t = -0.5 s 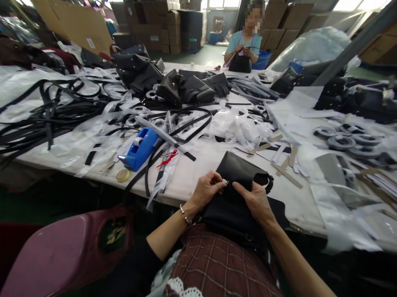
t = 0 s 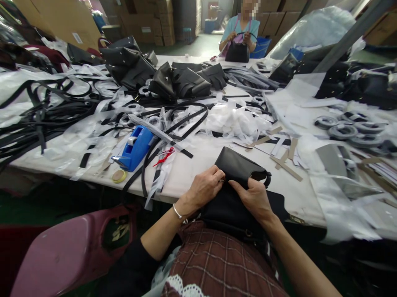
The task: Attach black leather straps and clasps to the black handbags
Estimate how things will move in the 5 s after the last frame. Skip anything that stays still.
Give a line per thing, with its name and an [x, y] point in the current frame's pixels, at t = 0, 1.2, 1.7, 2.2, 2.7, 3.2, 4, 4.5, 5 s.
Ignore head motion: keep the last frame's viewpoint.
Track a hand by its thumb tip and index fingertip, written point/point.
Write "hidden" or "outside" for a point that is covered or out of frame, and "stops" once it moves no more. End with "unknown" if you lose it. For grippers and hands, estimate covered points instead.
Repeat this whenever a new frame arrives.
left hand: [222, 180]/[224, 180] [221, 183]/[218, 185] [199, 167]/[196, 168] [176, 179]/[174, 183] [204, 166]/[206, 163] [209, 164]/[211, 165] [212, 157]/[214, 156] [212, 157]/[215, 158] [194, 159]/[198, 157]
right hand: [231, 180]/[238, 190] [232, 181]/[232, 181] [243, 177]/[242, 170] [250, 166]/[246, 167] [238, 165]/[242, 174] stops

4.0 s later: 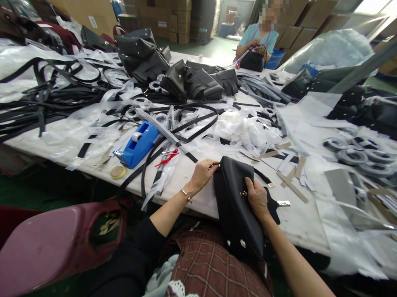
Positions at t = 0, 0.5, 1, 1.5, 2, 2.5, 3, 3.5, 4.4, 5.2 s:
black leather handbag with gold clasp: [239, 206] [240, 206] [239, 207] [239, 205] [238, 203] [237, 188] stops
left hand: [218, 166]/[221, 165] [219, 166]/[222, 167] [200, 165]/[203, 164] [169, 206]/[173, 201] [194, 186]/[194, 186] [218, 209]/[218, 209] [230, 205]/[229, 206] [221, 201]/[225, 204] [228, 208]/[227, 204] [215, 208]/[213, 200]
right hand: [246, 178]/[250, 189] [247, 178]/[249, 188] [247, 177]/[250, 189] [247, 177]/[251, 189] [248, 177]/[251, 189] [256, 168]/[256, 181] stops

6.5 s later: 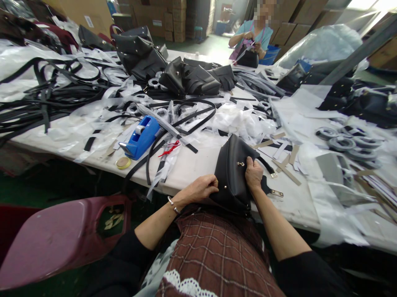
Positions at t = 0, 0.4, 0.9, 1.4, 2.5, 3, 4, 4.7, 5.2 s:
black leather handbag with gold clasp: [235, 175] [235, 175] [236, 180] [234, 179] [252, 171] [244, 177] [243, 193] [239, 181] [239, 181]
black leather strap in a clear sleeve: [168, 126] [168, 126] [168, 126] [168, 126] [168, 126] [165, 127] [189, 117] [218, 153] [223, 152]
translucent plastic strip: hidden hidden hidden hidden hidden hidden [215, 117] [227, 172] [245, 197]
left hand: [217, 190]/[215, 190] [189, 196]/[188, 193] [144, 216]/[149, 207] [151, 211]/[157, 202] [174, 211]/[178, 209] [174, 142]/[180, 137] [205, 117]/[205, 119] [227, 161]/[228, 157] [203, 156]/[200, 159]
right hand: [249, 156]/[251, 168] [249, 157]/[252, 169] [249, 159]/[252, 170] [248, 159]/[250, 169] [255, 143]/[248, 145] [229, 158]/[236, 164] [222, 168]/[225, 164] [238, 163]/[234, 154] [299, 144]/[285, 148]

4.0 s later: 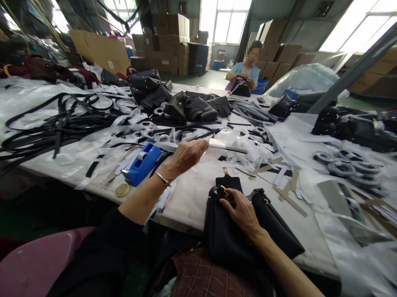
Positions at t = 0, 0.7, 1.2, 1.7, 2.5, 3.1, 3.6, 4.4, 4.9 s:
black leather handbag with gold clasp: [245, 227] [239, 214] [239, 214] [239, 214] [243, 215] [238, 212] stops
black leather strap in a clear sleeve: [189, 146] [216, 182] [222, 181] [222, 180] [285, 176] [305, 207] [302, 201] [262, 182] [261, 182]
translucent plastic strip: [214, 144] [228, 200] [250, 230] [242, 223] stops
left hand: [203, 148]/[203, 149] [226, 191]/[226, 187] [202, 185]/[199, 187] [189, 178]/[189, 181] [248, 210]/[245, 194] [204, 173]/[215, 171] [204, 181]/[216, 181] [211, 188]/[209, 187] [207, 200]/[206, 204]
right hand: [222, 198]/[224, 193] [236, 195]/[232, 183] [292, 176]/[281, 179] [320, 185]/[312, 188] [274, 179]/[262, 177] [300, 203]/[310, 228] [300, 191]/[312, 215] [231, 186]/[230, 187] [239, 186]/[242, 193]

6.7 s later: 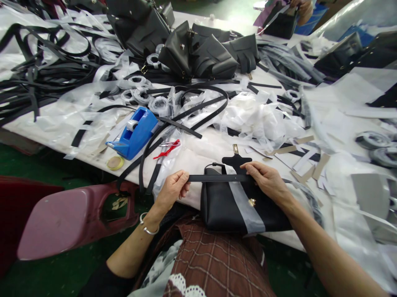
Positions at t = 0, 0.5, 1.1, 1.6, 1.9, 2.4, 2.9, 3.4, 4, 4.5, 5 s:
black leather handbag with gold clasp: [244, 204] [244, 204] [244, 204] [244, 204] [244, 204] [244, 201] [245, 203] [247, 200] [247, 199] [251, 208] [256, 218]
black leather strap in a clear sleeve: [285, 181] [283, 171] [277, 169] [275, 166] [282, 166] [289, 169] [297, 171] [301, 172] [297, 172] [308, 178] [320, 188]
translucent plastic strip: [244, 203] [244, 203] [244, 203] [244, 203] [244, 203] [240, 195] [218, 161] [163, 149] [148, 148] stops
left hand: [189, 173]/[188, 184] [205, 177]/[203, 188] [203, 176]/[203, 186] [207, 174]/[205, 184] [209, 165]/[210, 163] [216, 149]/[216, 150] [202, 138]/[210, 138] [145, 125]/[159, 119] [209, 150]/[207, 149] [222, 142]/[228, 146] [238, 154]/[241, 151]
right hand: [246, 166]/[241, 169] [210, 180]/[207, 175] [227, 167]/[221, 165] [220, 174]/[217, 173] [233, 158]/[232, 160] [235, 159]/[234, 163] [246, 152]/[244, 156] [239, 155]/[237, 158] [232, 157]/[231, 160] [241, 154]/[238, 156] [246, 155]/[241, 158]

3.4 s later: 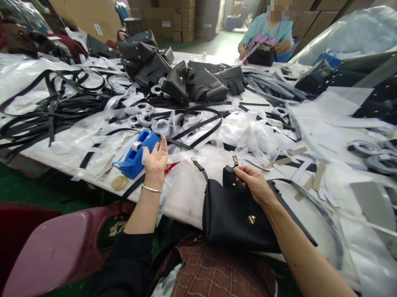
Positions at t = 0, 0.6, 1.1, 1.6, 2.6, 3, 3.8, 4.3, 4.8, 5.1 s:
black leather handbag with gold clasp: [247, 214] [247, 214] [248, 221] [253, 230] [261, 287] [259, 278] [249, 256] [246, 242] [243, 238] [243, 236]
black leather strap in a clear sleeve: [293, 183] [289, 184] [298, 189] [308, 197] [336, 260] [334, 256] [308, 232] [304, 217] [280, 198] [290, 203]
translucent plastic strip: [164, 167] [150, 167] stops
left hand: [149, 146]/[161, 139] [208, 166]/[206, 165] [217, 158]/[224, 161] [231, 169]/[235, 165] [224, 192]/[236, 178] [233, 198]/[238, 186] [226, 198]/[229, 185] [238, 205]/[241, 195] [233, 205]/[231, 207] [230, 204]/[228, 204]
right hand: [234, 169]/[234, 173] [229, 172]/[228, 175] [236, 169]/[234, 170] [239, 169]/[236, 172] [239, 195]/[236, 192] [236, 198]/[233, 193] [231, 189]/[227, 190] [261, 179]/[235, 173] [330, 183]/[310, 171] [388, 204]/[373, 181]

